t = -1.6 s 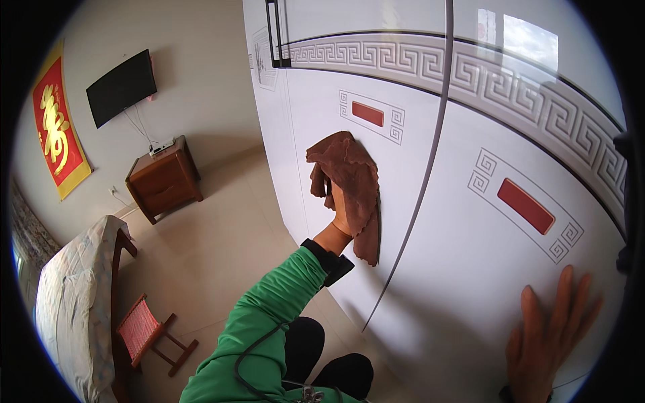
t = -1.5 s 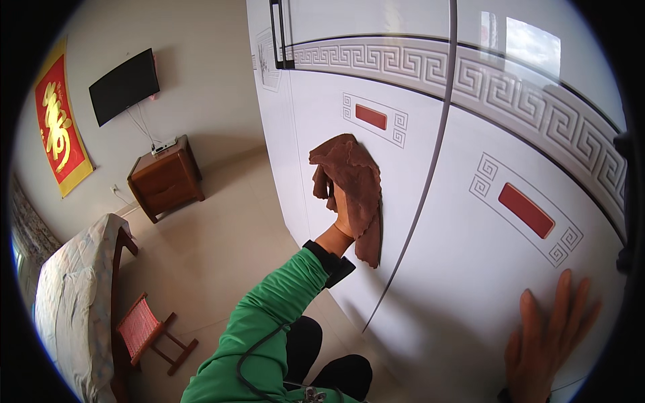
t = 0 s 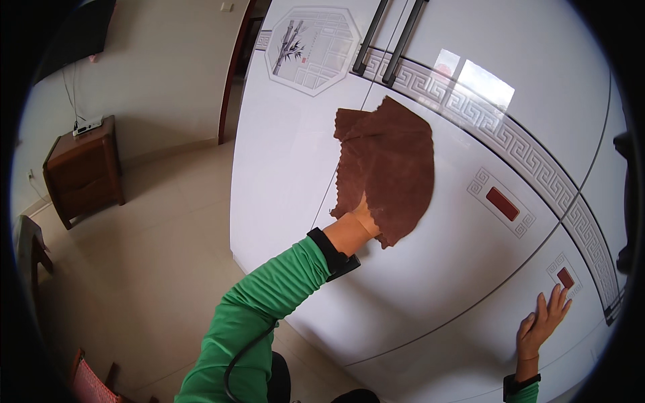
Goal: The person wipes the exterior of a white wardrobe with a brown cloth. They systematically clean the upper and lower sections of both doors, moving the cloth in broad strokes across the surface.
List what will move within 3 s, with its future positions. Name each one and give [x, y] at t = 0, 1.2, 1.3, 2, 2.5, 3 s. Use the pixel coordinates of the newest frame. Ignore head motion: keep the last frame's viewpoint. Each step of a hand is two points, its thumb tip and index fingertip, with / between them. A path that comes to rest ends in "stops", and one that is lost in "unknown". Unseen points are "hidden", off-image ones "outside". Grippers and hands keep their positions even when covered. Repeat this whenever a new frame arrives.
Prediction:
brown cloth: [388, 166] [461, 190] [407, 155] [369, 142] [282, 154] [337, 118]
left hand: [383, 165]/[389, 143] [441, 205]/[444, 196] [396, 162]/[394, 157] [366, 156]/[365, 140] [311, 163]/[305, 151] [343, 125]/[340, 107]

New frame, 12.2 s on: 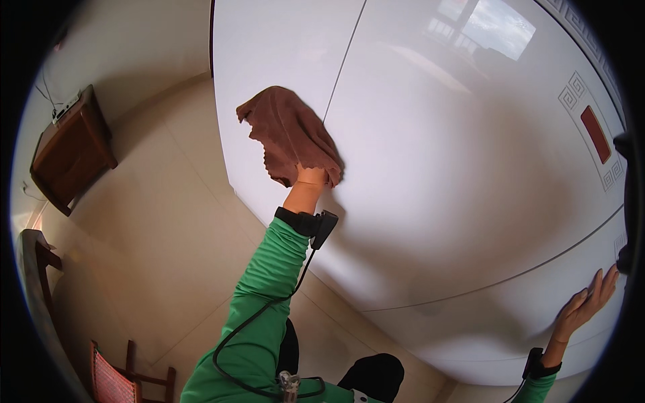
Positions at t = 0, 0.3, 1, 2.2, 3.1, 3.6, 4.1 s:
brown cloth: [290, 134] [499, 201] [304, 151] [567, 240] [593, 291] [588, 321] [521, 327]
left hand: [328, 132]/[317, 115] [506, 251]/[526, 224] [349, 147]/[336, 139] [567, 269]/[589, 249] [584, 318]/[593, 311] [585, 193]/[586, 197] [585, 165]/[582, 169]
right hand: [589, 289]/[602, 264] [589, 288]/[601, 264] [586, 286]/[595, 266] [538, 372]/[534, 354] [590, 276]/[599, 271] [583, 293]/[580, 292] [515, 310]/[530, 307]

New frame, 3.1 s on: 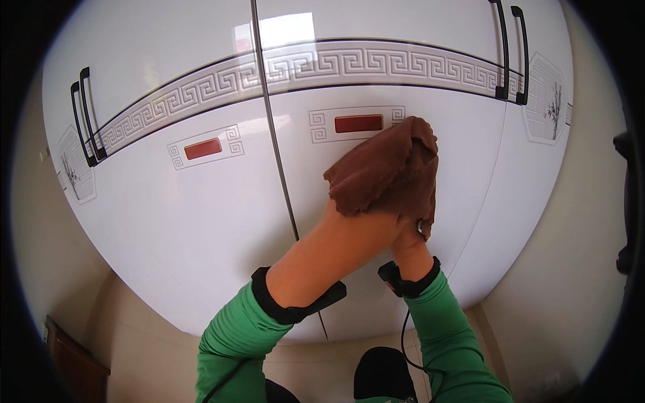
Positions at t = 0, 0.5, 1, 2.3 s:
brown cloth: [391, 173] [471, 171] [402, 252] [491, 258]
left hand: [397, 203]/[404, 186] [275, 154]/[264, 163] [253, 146]/[247, 155] [224, 152]/[219, 155]
right hand: [380, 168]/[388, 152] [431, 168]/[430, 170] [378, 249]/[392, 234] [494, 257]/[505, 251]

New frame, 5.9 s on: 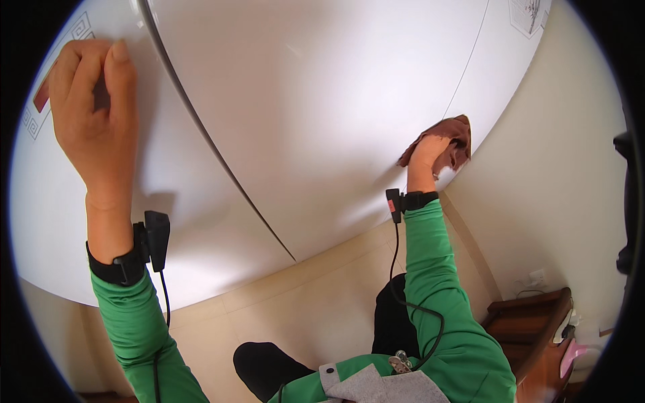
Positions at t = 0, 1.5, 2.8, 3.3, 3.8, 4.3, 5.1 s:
brown cloth: [445, 139] [340, 173] [368, 218] [241, 299] [307, 264] [208, 284] [294, 302]
left hand: [122, 49]/[115, 55] [209, 271]/[210, 276] [238, 326]/[239, 331] [246, 307]/[249, 299] [293, 270]/[297, 265] [171, 295]/[183, 290] [262, 317]/[266, 307]
right hand: [457, 127]/[458, 128] [319, 169]/[321, 157] [347, 235]/[353, 235] [256, 272]/[251, 273] [320, 251]/[313, 249] [268, 245]/[246, 253] [330, 278]/[321, 279]

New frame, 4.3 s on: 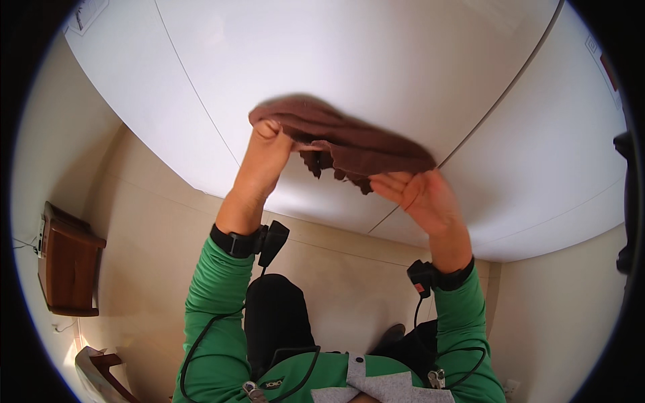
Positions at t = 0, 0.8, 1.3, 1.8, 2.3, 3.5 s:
brown cloth: [341, 141] [357, 232] [323, 70] [273, 234] [267, 237] [386, 258]
left hand: [293, 120]/[312, 125] [320, 222]/[330, 217] [75, 36]/[97, 40] [217, 213]/[230, 203] [207, 200]/[217, 194] [350, 241]/[352, 237]
right hand: [422, 156]/[395, 148] [403, 237]/[392, 233] [551, 63]/outside [318, 244]/[309, 241] [333, 243]/[319, 244] [425, 277]/[424, 268]

